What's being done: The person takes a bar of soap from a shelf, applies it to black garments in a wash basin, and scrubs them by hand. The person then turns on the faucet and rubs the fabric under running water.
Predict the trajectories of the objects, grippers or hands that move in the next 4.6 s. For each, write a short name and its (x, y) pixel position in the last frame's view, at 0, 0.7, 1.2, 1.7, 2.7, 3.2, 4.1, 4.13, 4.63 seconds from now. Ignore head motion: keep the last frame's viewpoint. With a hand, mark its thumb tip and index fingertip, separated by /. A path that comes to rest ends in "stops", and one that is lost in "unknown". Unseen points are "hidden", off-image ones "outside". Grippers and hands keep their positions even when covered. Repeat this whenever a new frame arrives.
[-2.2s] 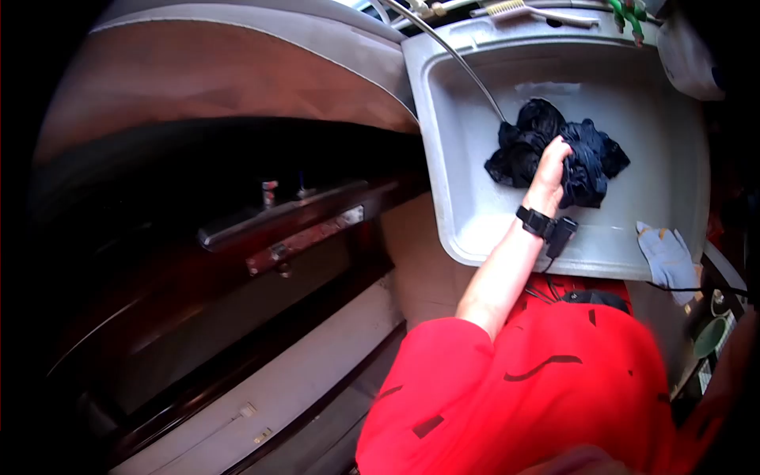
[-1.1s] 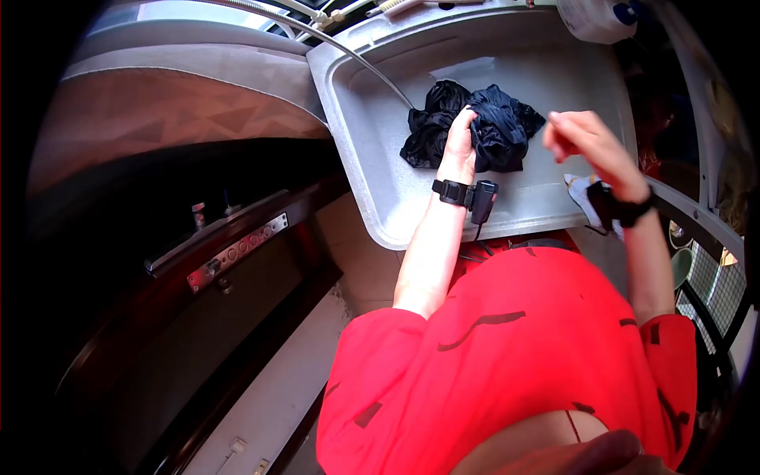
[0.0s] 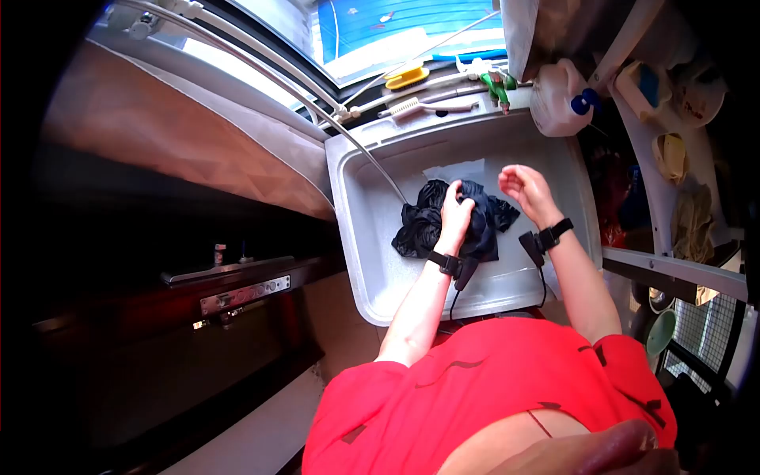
dark navy garment: (483, 221) (482, 201) (475, 216) (476, 215) (465, 220) (475, 218) (481, 220) stops
left hand: (470, 199)/(463, 179) (491, 175)/(479, 171) (464, 187)/(459, 186) (471, 214)/(458, 204) (456, 224)/(450, 217) (469, 234)/(468, 212) (436, 209)/(435, 211) (432, 210)/(430, 210) (412, 221)/(410, 212)
right hand: (517, 162)/(504, 167) (501, 168)/(477, 172) (529, 158)/(500, 154) (525, 140)/(523, 153) (472, 163)/(480, 167) (480, 153)/(487, 166) (435, 213)/(430, 215) (440, 211)/(431, 211) (605, 184)/(539, 168)

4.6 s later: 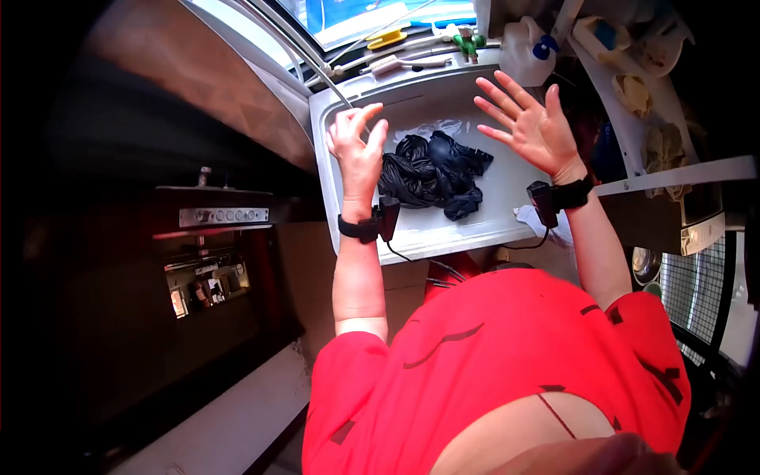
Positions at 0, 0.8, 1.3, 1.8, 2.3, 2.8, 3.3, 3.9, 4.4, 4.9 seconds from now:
left hand: (384, 120)/(383, 113) (476, 187)/(480, 154) (505, 215)/(510, 191) (534, 225)/(534, 209) (575, 221)/(575, 207) (639, 147)/(641, 137) (673, 140)/(672, 145) (654, 159)/(675, 148) (653, 155)/(666, 144) unknown
right hand: (555, 81)/(495, 75) (661, 232)/(639, 227) (694, 175)/(698, 167) (677, 165)/(680, 159) (645, 154)/(656, 138) (662, 156)/(664, 138) (681, 150)/(676, 139) (660, 148)/(669, 130) (672, 182)/(679, 168) unknown

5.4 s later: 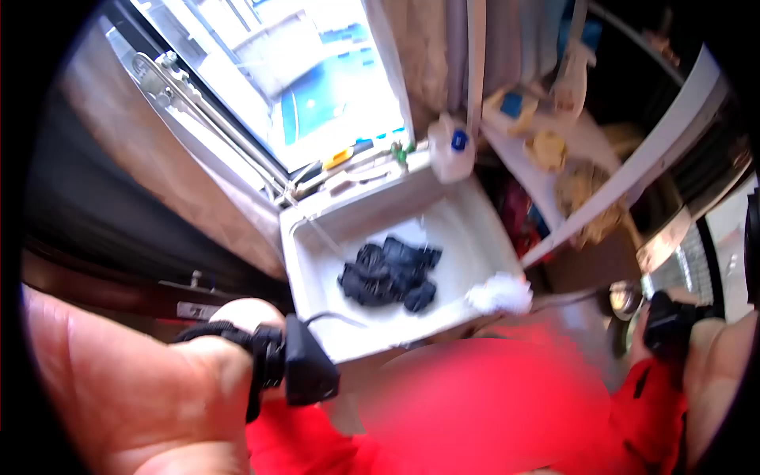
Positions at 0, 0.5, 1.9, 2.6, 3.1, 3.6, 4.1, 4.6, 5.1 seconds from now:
dark navy garment: (410, 268) (410, 268) (410, 268) (410, 268) (410, 268) (410, 268) (410, 268) (409, 261) (415, 238)

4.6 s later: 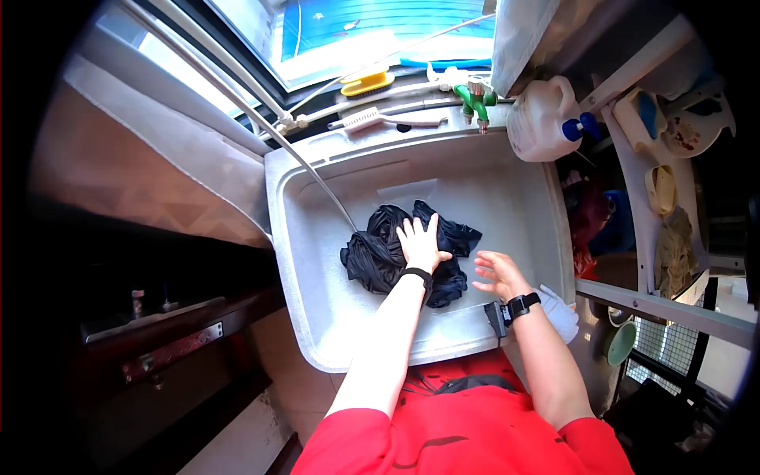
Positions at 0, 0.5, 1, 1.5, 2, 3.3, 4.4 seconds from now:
dark navy garment: (446, 249) (466, 228) (473, 222) (481, 223) (468, 208) (475, 235) (466, 244)
left hand: (443, 249)/(435, 212) (467, 200)/(454, 176) (474, 239)/(469, 226) (478, 228)/(472, 227) (439, 230)/(431, 220) (463, 211)/(460, 212) (477, 248)/(469, 227)
right hand: (480, 250)/(479, 250) (463, 251)/(460, 243) (495, 229)/(479, 225) (486, 241)/(482, 226) (469, 230)/(468, 210) (489, 217)/(483, 207) (481, 227)/(471, 227)

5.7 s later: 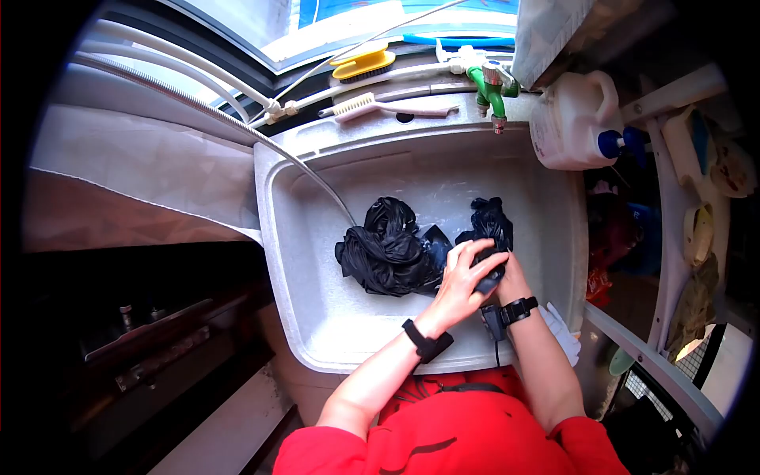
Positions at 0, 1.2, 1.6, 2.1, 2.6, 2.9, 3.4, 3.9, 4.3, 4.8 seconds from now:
dark navy garment: (487, 241) (495, 244) (489, 249) (504, 245) (467, 238) (467, 237) (479, 248) (472, 246) (465, 244) (510, 255)
black garment: (385, 248) (385, 248) (385, 248) (371, 253) (351, 267) stops
left hand: (489, 275)/(502, 255) (472, 281)/(484, 268) (477, 236)/(476, 228) (434, 279)/(419, 275) (420, 224)/(422, 221) (440, 263)/(433, 220) (454, 291)/(468, 264) (445, 219)/(449, 217) (414, 245)/(406, 224) (498, 256)/(494, 241)
right hand: (490, 242)/(482, 236) (511, 230)/(486, 233) (497, 249)/(490, 238) (525, 248)/(514, 237) (498, 242)/(494, 234) (490, 258)/(490, 257) (503, 232)/(483, 226) (488, 254)/(483, 234) (528, 261)/(524, 241) (551, 244)/(531, 234)

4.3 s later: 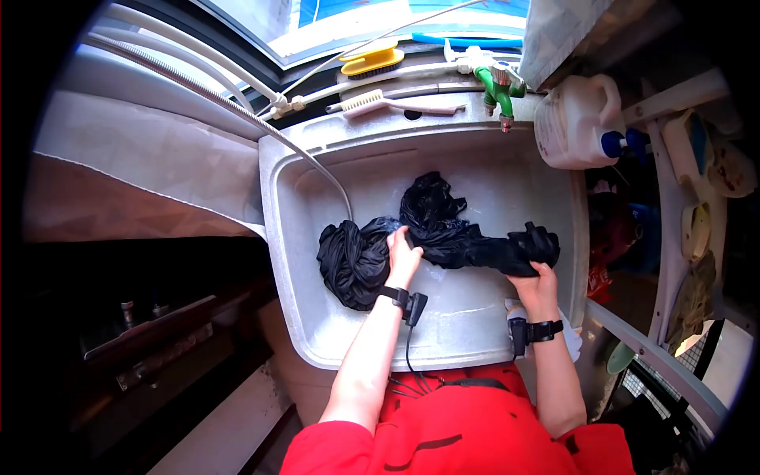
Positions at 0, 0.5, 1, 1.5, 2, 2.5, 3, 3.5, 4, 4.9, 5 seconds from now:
dark navy garment: (469, 241) (515, 251) (461, 230) (483, 247) (486, 253) (472, 227) (486, 242) (475, 246) (474, 223) (474, 242) (476, 248)
left hand: (418, 242)/(410, 220) (504, 252)/(501, 237) (428, 245)/(417, 207) (471, 251)/(466, 239) (485, 250)/(477, 228) (433, 248)/(437, 216) (473, 275)/(472, 257) (475, 228)/(472, 225) (444, 267)/(431, 225) (480, 272)/(473, 244) (483, 256)/(474, 239)
right hand: (532, 257)/(528, 238) (555, 240)/(536, 231) (500, 242)/(502, 234) (502, 234)/(482, 234) (499, 243)/(484, 234) (498, 240)/(501, 227) (509, 228)/(493, 225) (491, 241)/(482, 231) (493, 237)/(504, 224) (484, 241)/(471, 235) (485, 244)/(473, 239)

